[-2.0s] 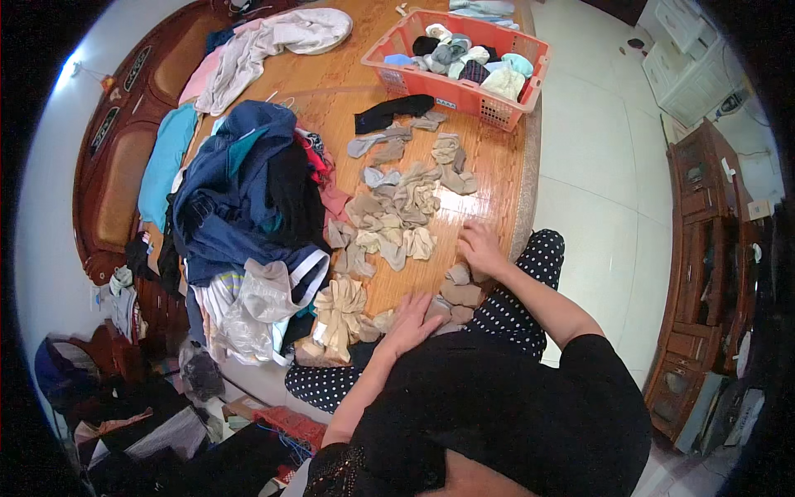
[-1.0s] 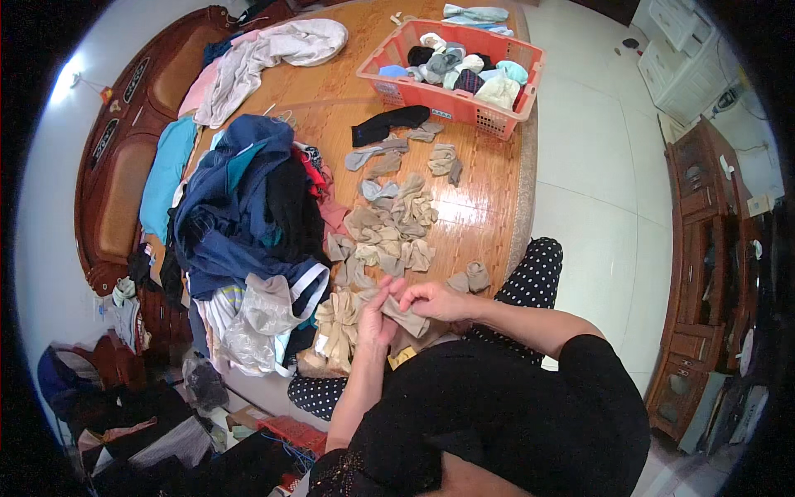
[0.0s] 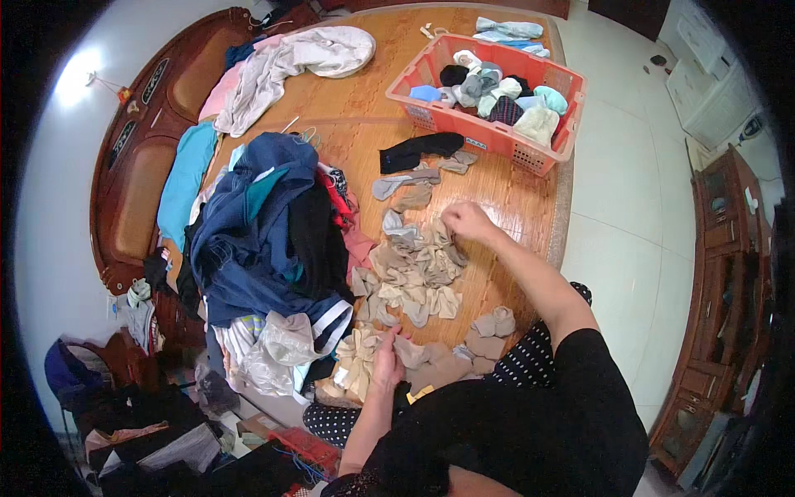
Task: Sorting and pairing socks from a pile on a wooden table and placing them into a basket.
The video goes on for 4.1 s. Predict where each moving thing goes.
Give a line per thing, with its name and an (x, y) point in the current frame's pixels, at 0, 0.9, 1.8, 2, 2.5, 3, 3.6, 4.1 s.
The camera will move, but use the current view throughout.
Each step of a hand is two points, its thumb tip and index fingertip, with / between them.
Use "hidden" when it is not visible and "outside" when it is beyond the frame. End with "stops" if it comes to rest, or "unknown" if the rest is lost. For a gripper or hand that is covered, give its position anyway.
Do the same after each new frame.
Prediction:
beige sheer sock: (410, 353) (413, 355) (416, 332) (414, 333) (437, 334) (415, 371) stops
gray and brown sock: (394, 184) (394, 184) hidden hidden (386, 175) (346, 265) (366, 277) (357, 311)
gray and brown sock: (397, 225) (397, 225) (397, 225) (391, 220) (390, 195) (342, 286) (301, 322) (393, 328)
small taupe sock: (458, 162) (451, 171) (502, 186) stops
tan sheer sock: (415, 198) (415, 198) (416, 205) hidden hidden hidden hidden (408, 229)
left hand: (393, 333)/(404, 327) (398, 337)/(411, 329) (410, 341)/(404, 333) (404, 346)/(399, 336) (430, 314)/(434, 305) (339, 293)/(347, 292) (265, 323)/(273, 320) (407, 402)/(404, 397)
right hand: (453, 220)/(449, 217) (433, 195)/(434, 185) (423, 204)/(428, 194) (396, 231)/(401, 217) (415, 173)/(410, 180) (385, 257)/(374, 264) (410, 227)/(368, 247) (376, 284)/(373, 292)

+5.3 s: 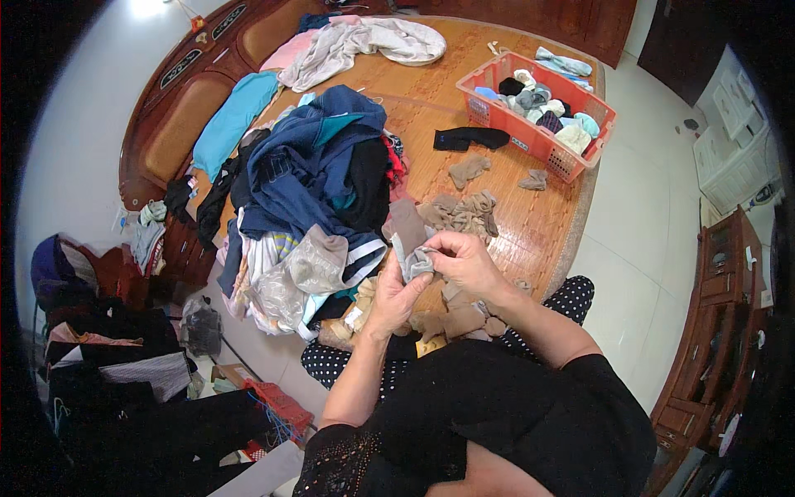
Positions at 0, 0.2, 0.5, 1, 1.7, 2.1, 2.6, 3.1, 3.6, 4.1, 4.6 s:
gray and brown sock: (419, 261) (410, 261) (418, 275) (418, 276) (432, 247) (420, 278) (444, 273) (460, 269) stops
gray and brown sock: (406, 230) (407, 230) (423, 253) (424, 274) (408, 271) (398, 266) (431, 296) (426, 275) (419, 278) (419, 260) (412, 255)
brown sheer sock: hidden hidden hidden hidden hidden hidden hidden hidden hidden (488, 212) (461, 221)
left hand: (433, 276)/(418, 238) (415, 270)/(408, 238) (407, 274)/(419, 262) (404, 274)/(412, 262) (402, 266)/(404, 251) (388, 267)/(412, 261) (423, 289)/(434, 282) (427, 283)/(430, 262) (412, 286)/(414, 266) (409, 274)/(411, 248) (400, 275)/(400, 238)
right hand: (429, 253)/(424, 254) (431, 259)/(426, 261) (456, 226)/(440, 235) (435, 254)/(428, 257) (458, 231)/(448, 229) (443, 254)/(438, 260) (447, 288)/(444, 292) (491, 247)/(487, 252) (506, 232)/(508, 231) (505, 214)/(500, 211) (495, 223)/(478, 221)

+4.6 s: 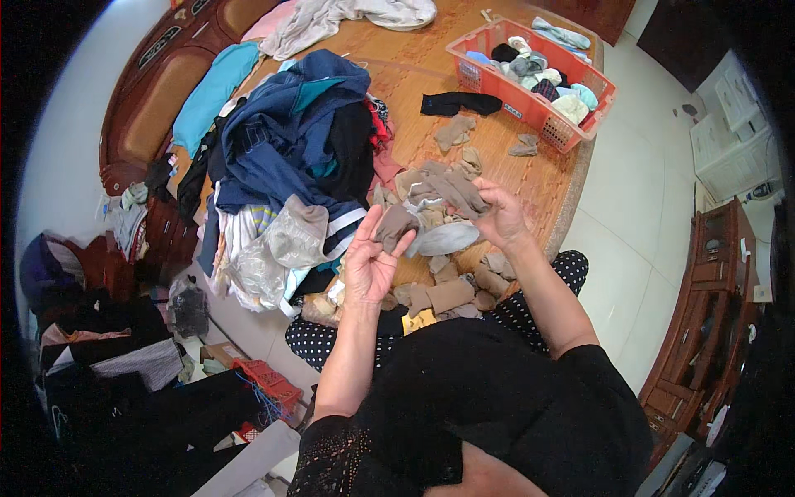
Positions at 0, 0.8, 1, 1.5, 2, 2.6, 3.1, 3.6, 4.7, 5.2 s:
gray and brown sock: (396, 225) (407, 235) (416, 246) (388, 256) (382, 246) (384, 263) (397, 274) (405, 272) stops
brown sheer sock: (450, 189) (429, 223) (432, 226) (415, 238) (395, 243) hidden hidden hidden hidden hidden
left hand: (383, 247)/(382, 207) (391, 243)/(377, 228) (417, 257)/(399, 223) (374, 245)/(391, 219) (365, 233)/(377, 218) (373, 246)/(382, 236) (401, 274)/(399, 266) (409, 279)/(408, 269) (411, 277)/(411, 267) (388, 269)/(405, 254)
right hand: (487, 192)/(468, 189) (447, 208)/(438, 209) (444, 212)/(435, 211) (434, 231)/(429, 241) (431, 250)/(422, 236) (414, 274)/(415, 271) (415, 263)/(411, 273) (416, 274)/(415, 278) (417, 271)/(413, 277) (420, 267)/(415, 270)

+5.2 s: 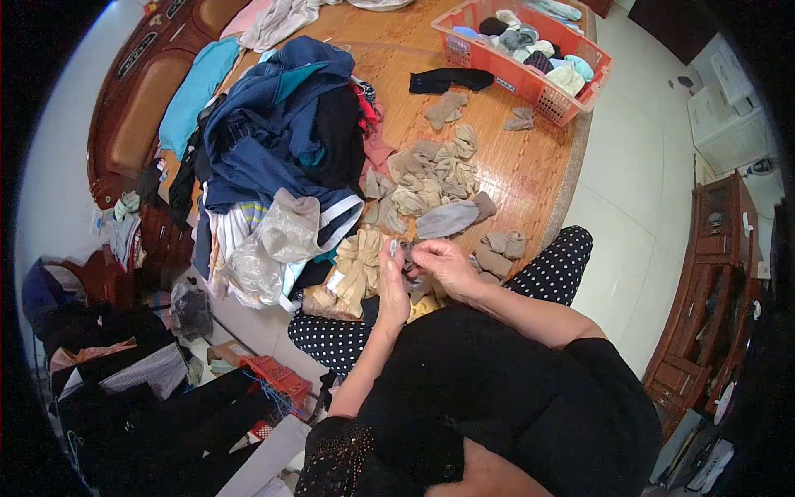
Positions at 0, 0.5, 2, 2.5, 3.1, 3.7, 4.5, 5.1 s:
gray and brown sock: (405, 257) (403, 251) (405, 280) (404, 291) (431, 264) (445, 268) stops
left hand: (385, 258)/(402, 239) (419, 266)/(414, 250) (396, 281)/(404, 273) (396, 277)/(404, 269) (398, 268)/(429, 261) (279, 467)/(575, 446) (312, 433)/(506, 325) (297, 383)/(393, 250)
right hand: (418, 253)/(414, 256) (414, 263)/(416, 263) (412, 274)/(412, 274) (414, 273)/(411, 272) (435, 271)/(428, 267) (451, 269)/(446, 270) stops

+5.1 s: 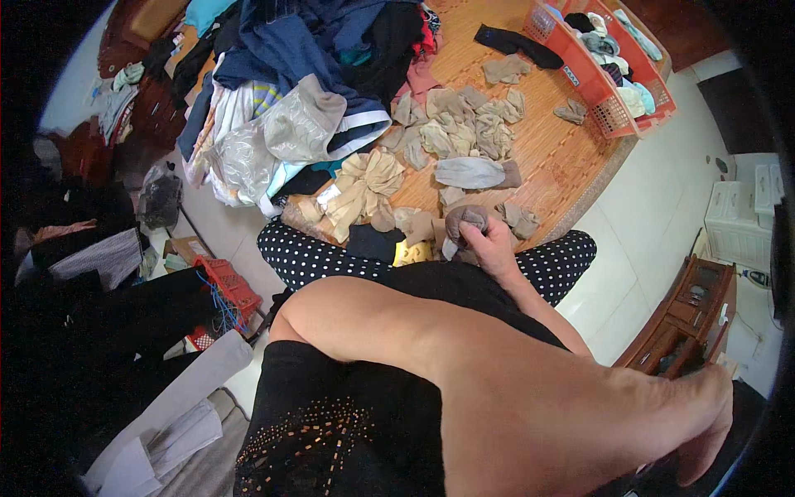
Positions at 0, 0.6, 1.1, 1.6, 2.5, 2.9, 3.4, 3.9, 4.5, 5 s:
beige sheer sock: (451, 195) (451, 195) (451, 195) (451, 195) (451, 195) (463, 170) (442, 196) (416, 194) (388, 200) (390, 191)
gray and brown sock: (472, 173) (472, 173) (472, 173) (472, 173) (508, 127) (536, 116) stops
gray and brown sock: (465, 224) (545, 197) (546, 196) (509, 212) (517, 212) stops
light beige sheer sock: hidden hidden hidden hidden (448, 136) (448, 136) (448, 136) (448, 136) (445, 139) (468, 141)
left hand: (328, 333)/(552, 159) (388, 130)/(401, 149) (385, 191)/(386, 193) (371, 202)/(377, 196) (467, 245)/(474, 229) (463, 243)/(468, 229) (429, 176)/(438, 184) (404, 183)/(409, 166) (372, 188)/(392, 179) (374, 184)/(392, 173)
right hand: (466, 224)/(460, 223) (548, 196)/(538, 192) (544, 199)/(539, 194) (512, 221)/(513, 206) (492, 134)/(492, 125) (465, 182)/(470, 184) (454, 202)/(455, 203) (483, 148)/(480, 130) (460, 161)/(457, 148) (470, 143)/(472, 137)

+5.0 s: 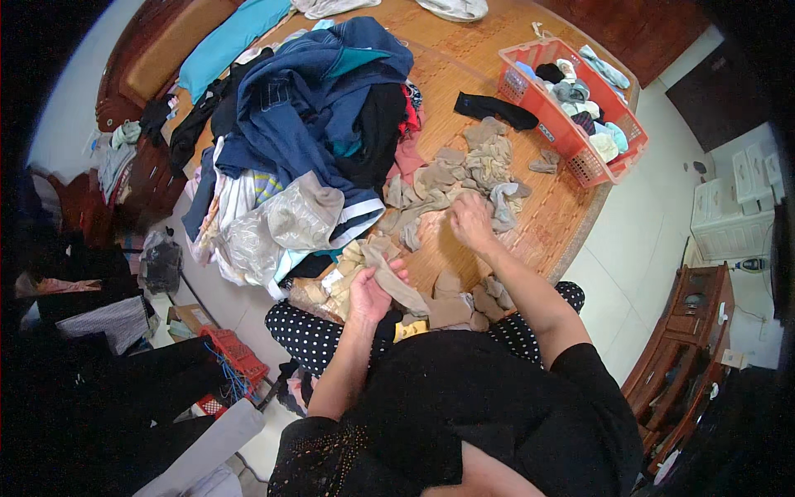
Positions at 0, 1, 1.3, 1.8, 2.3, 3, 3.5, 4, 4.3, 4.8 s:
beige sheer sock: (393, 280) (421, 269) (433, 278) (435, 285) (435, 284) (438, 269) (427, 264) (429, 272) stops
light beige sheer sock: (457, 217) (427, 261) (426, 262) (446, 262) (457, 250) (433, 295) (437, 303) (433, 302) (426, 291) (432, 279)
left hand: (375, 268)/(390, 254) (393, 240)/(415, 224) (393, 239)/(415, 224) (395, 236)/(412, 230) (387, 238)/(407, 227) (386, 239)/(404, 215) (363, 234)/(374, 212) (361, 237)/(371, 220) (356, 239)/(370, 231) (371, 255)/(381, 249)
right hand: (459, 219)/(460, 212) (459, 287)/(447, 284) (459, 285)/(448, 281) (472, 255)/(465, 249) (488, 247)/(480, 239) (447, 267)/(437, 243) (450, 263)/(432, 262) (450, 265)/(435, 267) (445, 263)/(434, 265) (454, 261)/(447, 262)

